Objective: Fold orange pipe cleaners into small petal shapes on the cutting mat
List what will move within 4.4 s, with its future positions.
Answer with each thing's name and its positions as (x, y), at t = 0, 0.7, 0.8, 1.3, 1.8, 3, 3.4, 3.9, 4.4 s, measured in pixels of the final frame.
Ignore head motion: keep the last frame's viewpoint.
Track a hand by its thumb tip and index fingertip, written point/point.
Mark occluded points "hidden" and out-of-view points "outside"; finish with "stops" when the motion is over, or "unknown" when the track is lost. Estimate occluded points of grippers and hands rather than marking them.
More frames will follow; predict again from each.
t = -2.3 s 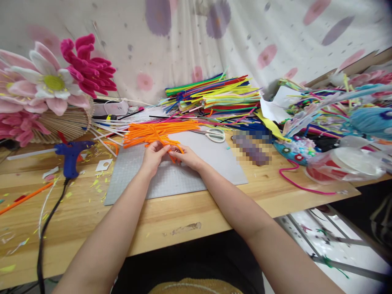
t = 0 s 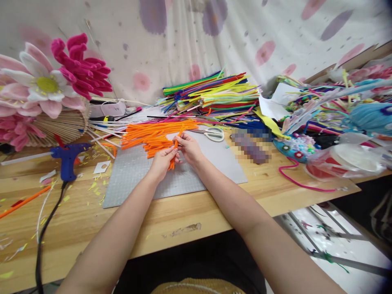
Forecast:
small twisted bunch of orange pipe cleaners: (175, 147) (170, 145) (169, 146) (164, 145) (164, 147) (160, 147) (162, 145) (158, 143) (137, 164)
right hand: (173, 136)/(179, 140) (170, 151)/(172, 147) (169, 151)/(171, 148) (167, 149)/(169, 152) (167, 149)/(170, 151) (161, 154)/(168, 157) (162, 143)/(163, 154) (160, 146)/(163, 156) (148, 165)/(155, 172)

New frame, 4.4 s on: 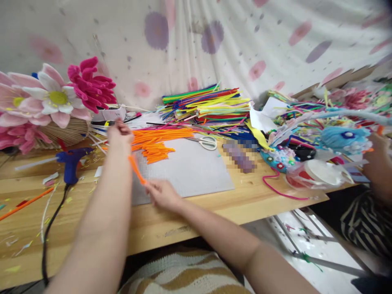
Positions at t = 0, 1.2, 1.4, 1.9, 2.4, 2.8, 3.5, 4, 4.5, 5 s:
small twisted bunch of orange pipe cleaners: (136, 169) (157, 143) (156, 141) (156, 140) (166, 146) (164, 147) (166, 150) (168, 152) stops
left hand: (123, 118)/(124, 114) (153, 137)/(157, 136) (152, 132)/(155, 132) (151, 129)/(153, 129) (170, 144)/(166, 144) (167, 147)/(163, 148) (169, 149)/(166, 150) (170, 150)/(167, 150) stops
right hand: (146, 170)/(152, 177) (157, 149)/(161, 158) (158, 146)/(160, 156) (156, 142)/(160, 152) (166, 147)/(167, 156) (166, 151)/(167, 154) (168, 154)/(170, 155) (169, 156)/(173, 153) stops

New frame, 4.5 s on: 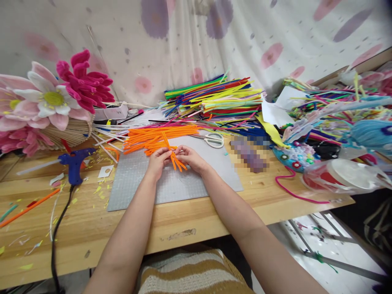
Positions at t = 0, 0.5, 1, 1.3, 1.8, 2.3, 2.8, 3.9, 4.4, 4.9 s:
left hand: (173, 152)/(171, 151) (176, 153)/(173, 150) (180, 154)/(176, 151) (175, 152)/(170, 149) (173, 151)/(167, 145) (180, 154)/(179, 154) (176, 152)/(176, 154) (179, 154)/(179, 155) (172, 153)/(173, 152) (178, 153)/(176, 151)
right hand: (174, 157)/(177, 154) (175, 159)/(178, 153) (174, 158)/(177, 154) (174, 156)/(176, 155) (172, 160)/(177, 160) (174, 146)/(180, 148) (174, 150)/(179, 143) (181, 146)/(184, 145) (177, 152)/(174, 151) (176, 149)/(178, 149)

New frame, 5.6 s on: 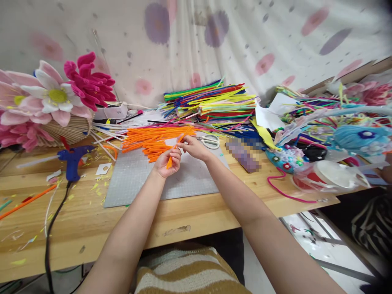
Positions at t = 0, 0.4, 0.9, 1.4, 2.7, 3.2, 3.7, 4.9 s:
left hand: (176, 149)/(175, 146) (175, 150)/(172, 147) (178, 145)/(175, 146) (176, 146)/(175, 148) (174, 149)/(174, 150) (175, 147)/(174, 149) (170, 143)/(167, 145) (173, 149)/(172, 150)
right hand: (175, 144)/(177, 144) (174, 143)/(176, 144) (176, 141)/(179, 143) (181, 132)/(183, 123) (176, 144)/(175, 146) (173, 147)/(167, 151) (171, 152)/(174, 156) (174, 152)/(175, 154)

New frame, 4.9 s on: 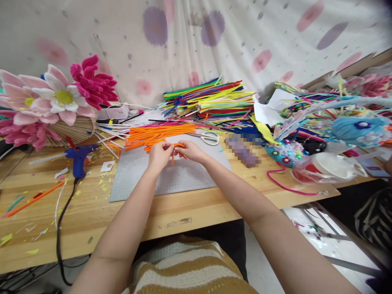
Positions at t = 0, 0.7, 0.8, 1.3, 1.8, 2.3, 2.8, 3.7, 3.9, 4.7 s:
left hand: (173, 145)/(173, 147) (177, 145)/(174, 147) (176, 146)/(175, 147) (174, 142)/(171, 144) (172, 143)/(172, 144) (176, 143)/(175, 145) (174, 143)/(175, 146) (177, 143)/(178, 145) (182, 145)/(181, 149) (182, 151)/(183, 152)

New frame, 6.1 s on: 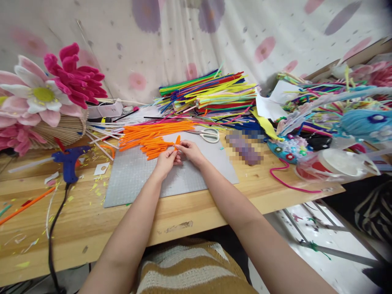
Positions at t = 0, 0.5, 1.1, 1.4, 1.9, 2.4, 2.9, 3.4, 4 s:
left hand: (180, 150)/(180, 154) (180, 150)/(182, 151) (181, 153)/(182, 155) (182, 151)/(182, 153) (179, 151)/(180, 153) (182, 150)/(180, 153) (184, 153)/(175, 146) (179, 148)/(169, 143) (181, 146)/(183, 148)

